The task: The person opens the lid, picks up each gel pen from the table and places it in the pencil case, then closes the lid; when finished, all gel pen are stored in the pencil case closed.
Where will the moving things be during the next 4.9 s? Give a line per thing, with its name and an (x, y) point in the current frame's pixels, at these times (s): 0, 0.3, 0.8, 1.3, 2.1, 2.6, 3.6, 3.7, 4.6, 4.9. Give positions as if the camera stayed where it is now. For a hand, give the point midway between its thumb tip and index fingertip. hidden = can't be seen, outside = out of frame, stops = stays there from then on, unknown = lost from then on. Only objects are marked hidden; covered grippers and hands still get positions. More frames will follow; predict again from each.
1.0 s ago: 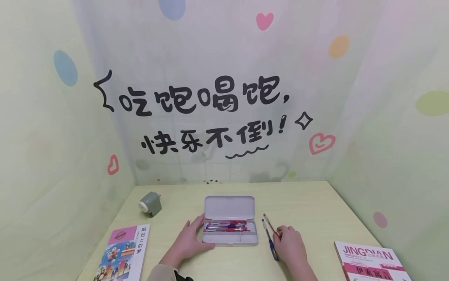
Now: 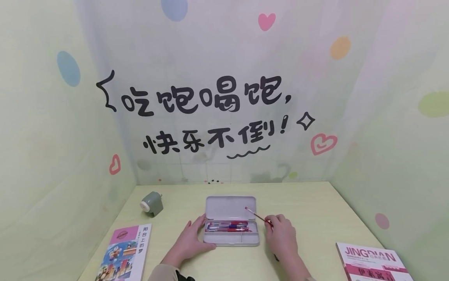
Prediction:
red gel pen: (259, 217) (243, 218) (228, 223) (227, 224) hidden hidden hidden hidden hidden hidden
blue gel pen: (271, 239) (271, 239) (271, 239) (271, 239) (271, 237) (271, 237) (272, 235) (271, 233) (229, 223) (226, 224)
right hand: (267, 224) (252, 223) (235, 224) (230, 226) (251, 221) (271, 231) (274, 242) (274, 240) (236, 227) (232, 227)

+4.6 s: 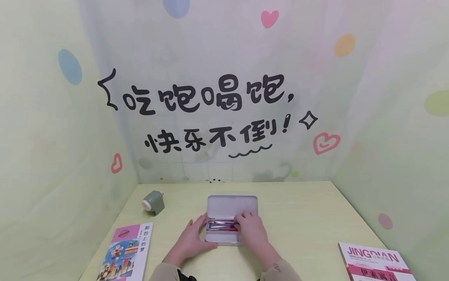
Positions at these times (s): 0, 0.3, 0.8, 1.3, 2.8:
right hand: (238, 227) (233, 226) (231, 226) (243, 196) (250, 211)

